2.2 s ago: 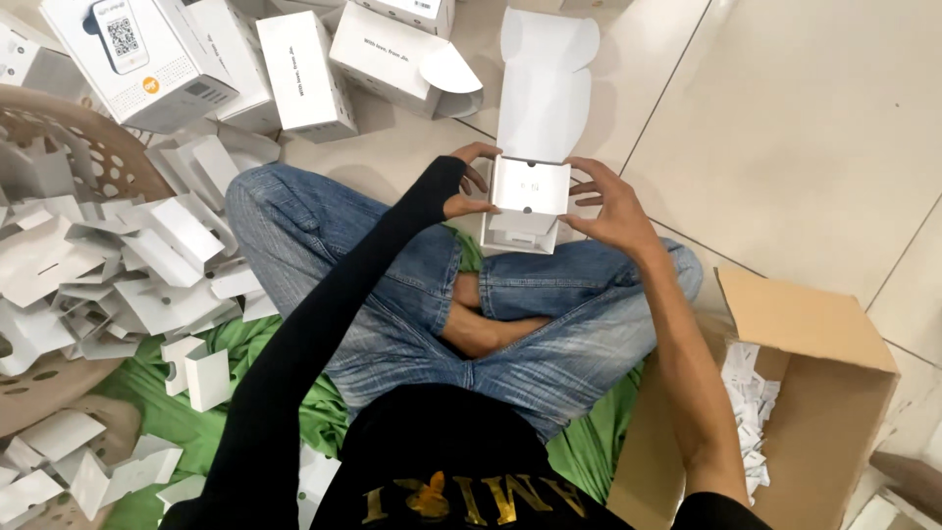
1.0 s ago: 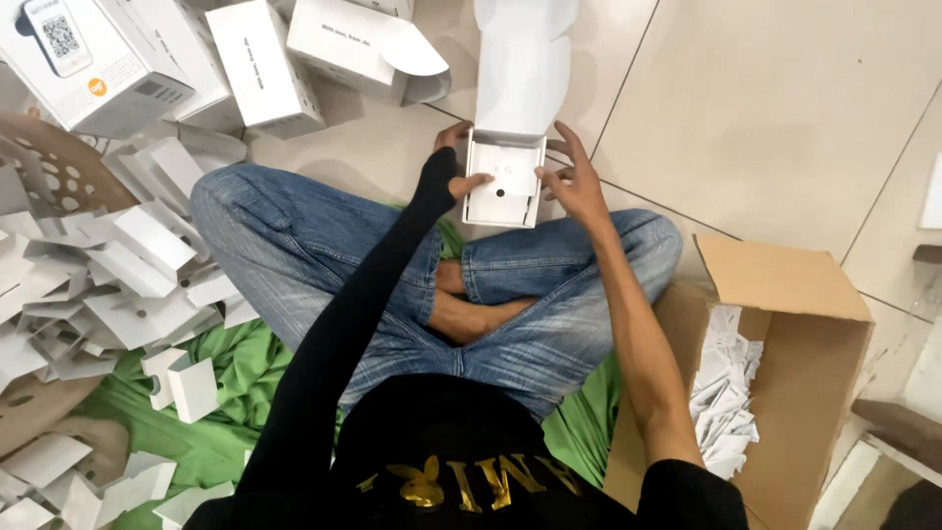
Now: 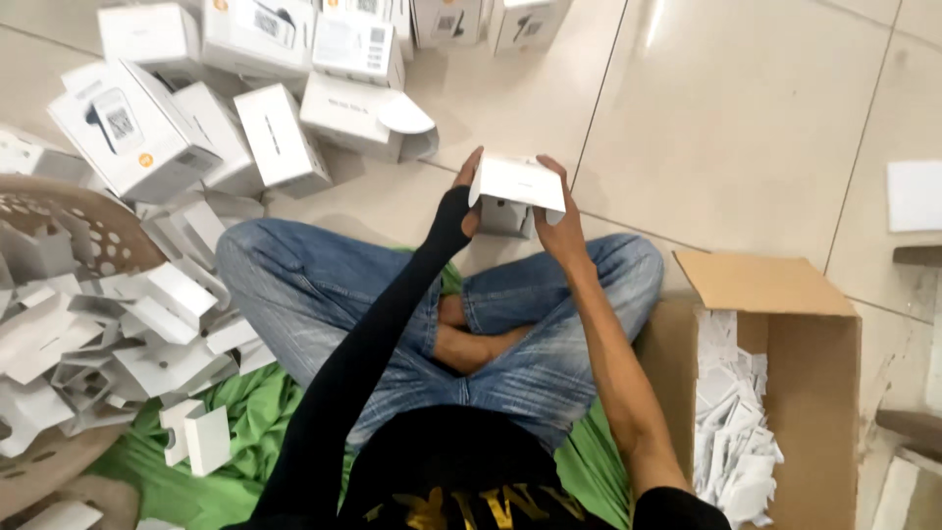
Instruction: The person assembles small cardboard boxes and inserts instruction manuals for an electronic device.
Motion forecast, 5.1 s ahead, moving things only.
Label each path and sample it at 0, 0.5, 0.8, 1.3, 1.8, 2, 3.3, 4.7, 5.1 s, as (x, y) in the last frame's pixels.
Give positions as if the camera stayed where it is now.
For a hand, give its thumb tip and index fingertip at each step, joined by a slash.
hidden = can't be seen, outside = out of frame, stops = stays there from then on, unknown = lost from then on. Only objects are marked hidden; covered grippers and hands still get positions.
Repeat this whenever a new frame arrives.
white product box with QR picture: (514, 199) (503, 205) (495, 195) (493, 185) (494, 188) (492, 192) (493, 224) hidden outside
white product box with QR picture: (358, 118) (358, 118) (358, 118) (358, 118) (358, 118) (358, 118) (358, 118) (358, 118) (336, 120)
left hand: (481, 190)/(474, 141) (446, 203)/(446, 157) (492, 210)/(472, 165) (475, 234)/(463, 196) (478, 215)/(458, 184) (478, 221)/(465, 199) (472, 229)/(461, 188) (400, 195)/(386, 140) (357, 173)/(329, 144)
right hand: (534, 192)/(543, 152) (551, 229)/(557, 174) (512, 197)/(534, 156) (508, 233)/(523, 207) (507, 235)/(519, 221) (507, 235)/(517, 224) (525, 229)/(537, 192) (546, 52)/outside (369, 162)/(366, 91)

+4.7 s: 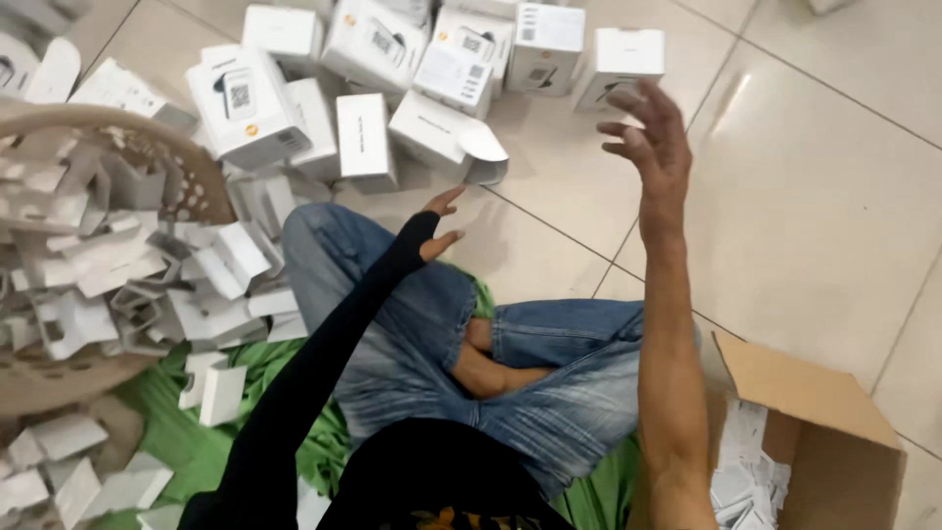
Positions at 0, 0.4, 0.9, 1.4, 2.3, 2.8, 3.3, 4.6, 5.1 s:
white product box with QR picture: (439, 137) (413, 158) (474, 240) (525, 265) (551, 272) stops
bunch of white instruction leaflets: hidden hidden hidden hidden (724, 427) (728, 383) (701, 372) (762, 512) (736, 515)
left hand: (462, 236)/(460, 186) (425, 211)/(406, 182) (464, 237)/(464, 221) (475, 266)/(477, 248) (730, 385)/(773, 338) (770, 423)/(782, 420) (731, 409)/(734, 393) (768, 528)/(771, 494) (757, 522)/(763, 512)
right hand: (626, 133)/(643, 88) (440, 203)/(453, 142) (472, 296)/(458, 275) (572, 249)/(591, 217) (757, 470)/(793, 459) (809, 505)/(824, 499) (811, 493)/(816, 484) outside outside

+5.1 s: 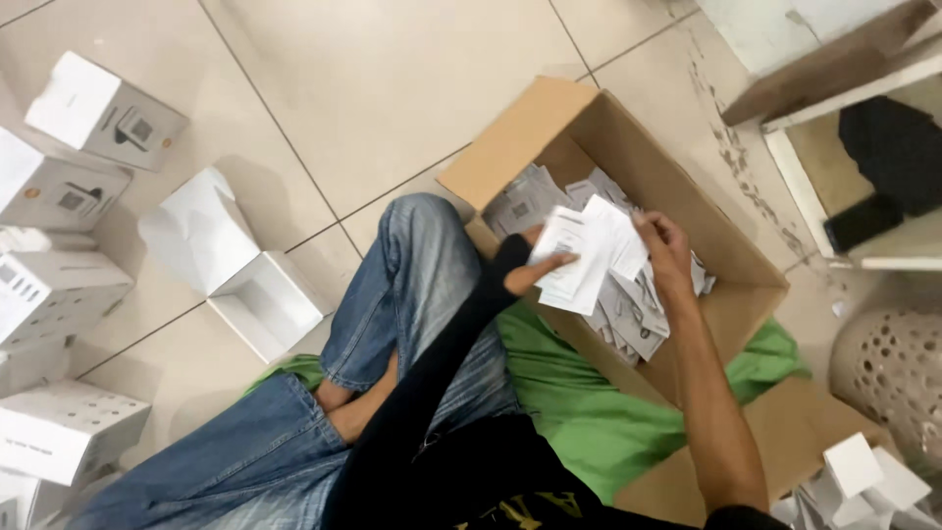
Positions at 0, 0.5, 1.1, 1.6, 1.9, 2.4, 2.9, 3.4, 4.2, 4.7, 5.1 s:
white product box with QR picture: (268, 305) (268, 305) (268, 305) (268, 305) (290, 303) (307, 298) stops
bunch of white instruction leaflets: (583, 255) (434, 273) (392, 319) (324, 266) (320, 279) (320, 279) (320, 279) (320, 279) hidden hidden hidden
folded white cardboard tray with slot: outside outside outside outside outside outside outside (305, 322) (307, 298) (310, 291) (312, 286)
left hand: (567, 261)/(570, 247) (422, 261)/(413, 227) (380, 322)/(379, 305) (306, 281)/(277, 268) (288, 331)/(227, 325) outside outside (237, 358)/(226, 340) (263, 314)/(254, 309) (230, 471)/(201, 461) outside
right hand: (638, 221)/(630, 227) (544, 174)/(548, 165) (379, 319)/(371, 310) (323, 289)/(304, 265) (284, 293)/(265, 279) outside outside (312, 320)/(313, 296) (286, 287)/(270, 276) (169, 441)/(147, 449) outside

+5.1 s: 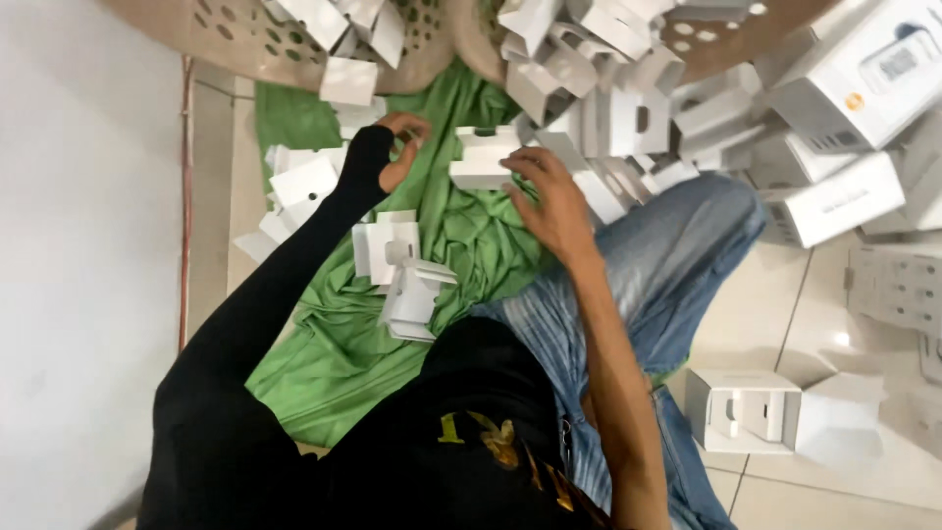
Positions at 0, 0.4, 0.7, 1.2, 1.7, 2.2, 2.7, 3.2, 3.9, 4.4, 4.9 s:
white product box with QR picture: (742, 411) (742, 411) (742, 411) (742, 411) (742, 411) (742, 411) (742, 411) (742, 411) (761, 406) (805, 438) (826, 450)
white cardboard insert with round hole: (417, 297) (442, 266) (572, 247) (645, 276) (662, 292) (803, 433) (842, 459) (839, 431) (789, 418) (797, 424) hidden
white folded cardboard insert: hidden hidden hidden (700, 340) (496, 177) (567, 190) hidden hidden hidden hidden hidden
left hand: (418, 146)/(426, 132) (455, 215)/(446, 202) (548, 223)/(572, 215) (624, 285)/(658, 235) (493, 143)/(519, 107) (743, 382)/(817, 357) (809, 424)/(892, 427) (793, 391)/(867, 394) (753, 398)/(830, 397) (822, 420)/(886, 420) (790, 410)/(896, 433)
right hand: (510, 194)/(509, 165) (473, 250)/(467, 232) (639, 236)/(639, 204) (659, 272)/(700, 237) (713, 289)/(689, 229) outside/(877, 502) (784, 483)/(854, 493) (788, 453)/(863, 463) (759, 426)/(854, 461) (818, 462)/(820, 454) (812, 481)/(875, 498)

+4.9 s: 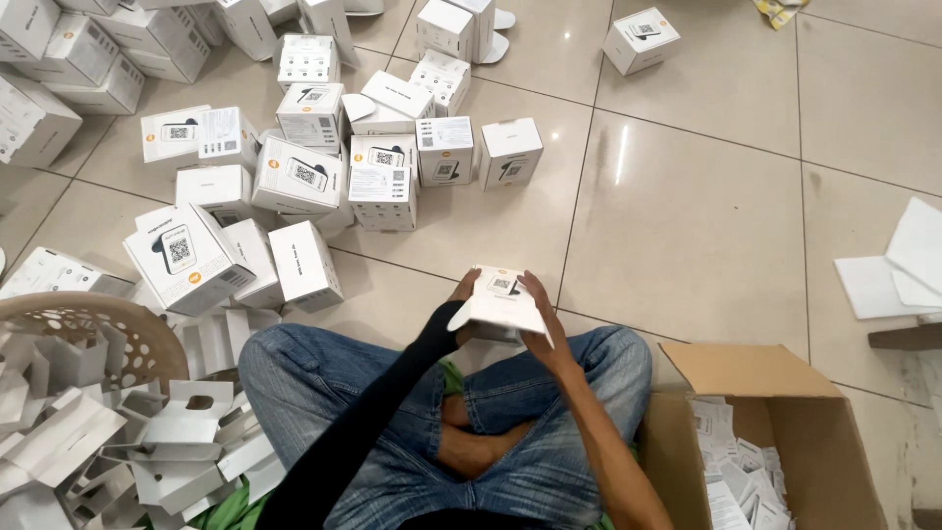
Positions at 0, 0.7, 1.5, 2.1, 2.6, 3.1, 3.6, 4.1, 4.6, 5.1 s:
white product box with QR picture: (500, 305) (487, 302) (511, 284) (555, 250) (680, 26) stops
white product box with QR picture: (383, 197) (383, 197) (383, 197) (383, 197) (383, 197) (342, 189) (479, 300) (482, 326) (476, 304) (472, 295)
left hand: (477, 323)/(475, 268) (470, 328)/(452, 298) (494, 262)/(482, 252) (542, 265)/(536, 223) (526, 247)/(536, 198) (359, 208)/(336, 165) (462, 322)/(443, 301) (450, 325)/(441, 303) (444, 317)/(450, 264) (453, 285)/(448, 260)
right hand: (529, 312)/(528, 278) (502, 333)/(518, 300) (546, 274)/(540, 262) (570, 270)/(591, 234) (539, 231)/(543, 204) (361, 223)/(371, 167) (505, 307)/(508, 295) (512, 329)/(514, 300) (528, 292)/(510, 297) (504, 314)/(510, 300)

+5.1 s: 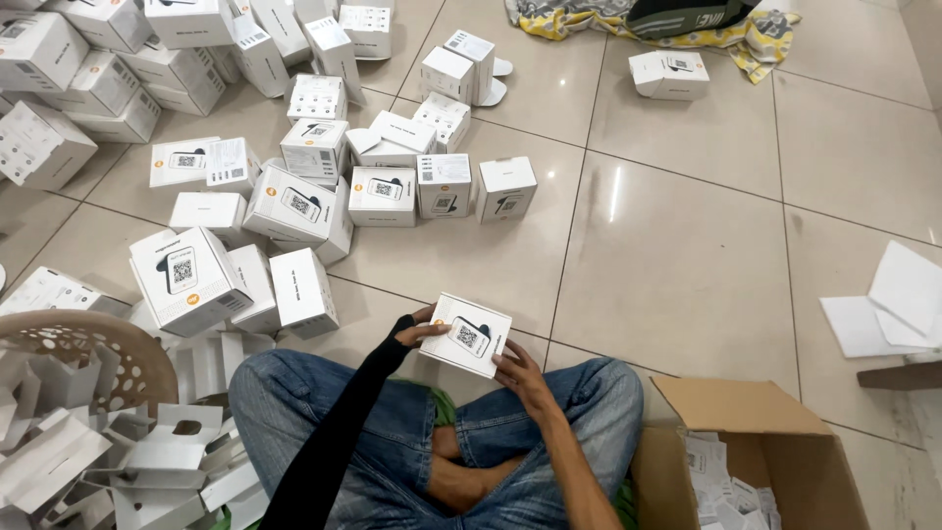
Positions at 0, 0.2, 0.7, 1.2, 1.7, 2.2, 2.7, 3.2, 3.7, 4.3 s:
white product box with QR picture: (465, 337) (481, 332) (476, 327) (477, 360) (478, 337) stops
small white instruction leaflet: hidden hidden hidden hidden hidden (743, 463) (743, 448) (755, 442) (726, 470) (747, 480)
left hand: (446, 328)/(442, 302) (455, 309)/(456, 291) (428, 306)/(439, 296) (452, 362)/(436, 330) (616, 367)/(621, 324) (708, 468)/(747, 449) (697, 455)/(742, 440) (745, 467)/(752, 453) (722, 481)/(736, 464) (726, 480)/(739, 467)
right hand: (497, 357)/(503, 342) (499, 356)/(509, 345) (474, 321)/(481, 276) (480, 359)/(479, 329) (785, 523)/(797, 501) (760, 520)/(777, 500) (728, 486)/(756, 469) outside outside (773, 503)/(770, 493)

